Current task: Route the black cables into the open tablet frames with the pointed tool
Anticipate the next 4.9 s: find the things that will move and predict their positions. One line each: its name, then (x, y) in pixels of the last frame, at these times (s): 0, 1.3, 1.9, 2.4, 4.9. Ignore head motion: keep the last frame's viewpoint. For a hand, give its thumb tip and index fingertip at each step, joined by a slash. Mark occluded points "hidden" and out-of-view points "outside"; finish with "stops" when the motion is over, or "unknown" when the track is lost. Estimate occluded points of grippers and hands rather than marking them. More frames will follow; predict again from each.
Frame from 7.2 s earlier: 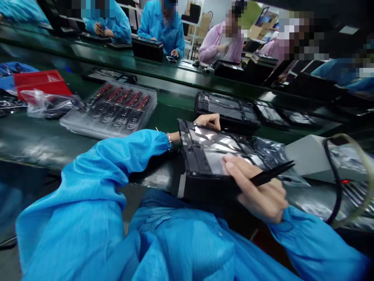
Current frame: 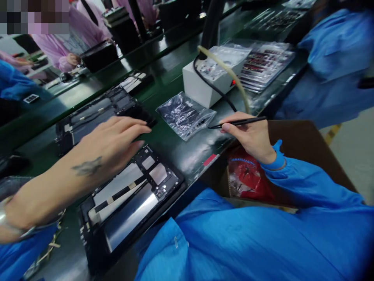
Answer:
black pointed tweezers: (238, 123) hidden (113, 158) (112, 160) (118, 151)
left hand: (141, 143)/(149, 133) (108, 184)/(116, 177) (114, 187)/(125, 180) (113, 188)/(124, 179) unknown

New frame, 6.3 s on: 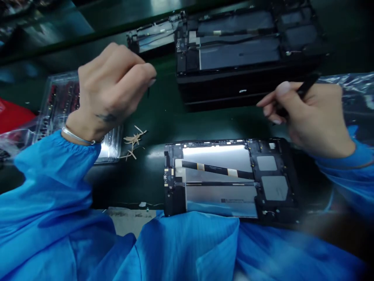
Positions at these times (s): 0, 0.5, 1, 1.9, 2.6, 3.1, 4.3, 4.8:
black pointed tweezers: (299, 94) (301, 98) (361, 94) (250, 127) (244, 135) (245, 128) hidden hidden
thin black flex cable: (148, 87) (127, 90) (150, 101) (214, 133) (206, 135) (209, 142) (232, 157) (213, 163)
tan backing paper strip: hidden hidden hidden (203, 98) (136, 140) hidden hidden hidden
left hand: (152, 92)/(153, 74) (126, 81)/(129, 71) (136, 82)/(139, 71) (214, 127)/(202, 124) (119, 144)/(130, 142) (226, 113)/(217, 130) (212, 134)/(208, 126) (141, 214)/(146, 209)
right hand: (276, 83)/(262, 106) (277, 90)/(259, 113) (321, 70)/(275, 100) (212, 129)/(209, 134) (209, 139)/(208, 135) (210, 131)/(206, 130) unknown

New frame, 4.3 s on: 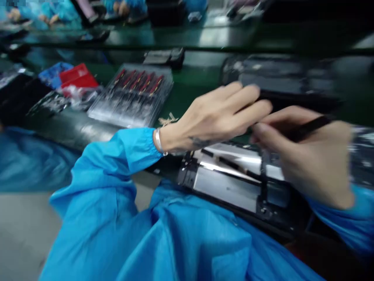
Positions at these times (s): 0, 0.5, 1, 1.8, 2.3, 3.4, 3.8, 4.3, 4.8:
black pointed tweezers: hidden hidden (292, 130) (297, 121) (298, 156) (281, 154) (283, 155) (279, 155) (275, 157)
thin black flex cable: (255, 134) (236, 141) (222, 146) (254, 93) (253, 151) (248, 153) stops
left hand: (250, 107)/(240, 115) (155, 178)/(159, 177) (181, 162)/(185, 156) (271, 100)/(244, 115) (220, 121)/(208, 129) (222, 152)/(228, 152) (222, 153)/(228, 151) (223, 151)/(237, 149) (230, 149)/(243, 151)

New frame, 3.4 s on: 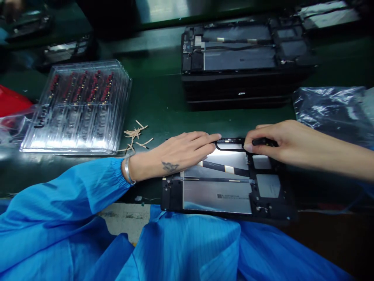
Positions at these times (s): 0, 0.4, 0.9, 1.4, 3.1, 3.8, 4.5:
open black tablet frame: (223, 176) (223, 176) (223, 176) (223, 176) outside (295, 128) hidden
left hand: (204, 155)/(211, 152) (204, 156)/(210, 151) (204, 155)/(218, 147) (211, 151)/(225, 147) (253, 103)/(246, 100) (213, 114)/(192, 141) (224, 120)/(203, 123)
right hand: (246, 147)/(246, 151) (246, 145)/(248, 150) (244, 147)/(252, 153) (244, 147)/(253, 152) (334, 173)/(369, 168) (340, 164)/(338, 130) unknown

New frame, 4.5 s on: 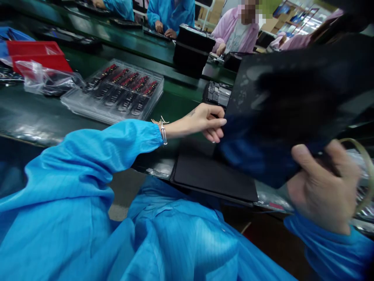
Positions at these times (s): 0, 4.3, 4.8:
open black tablet frame: (217, 93) hidden (215, 160)

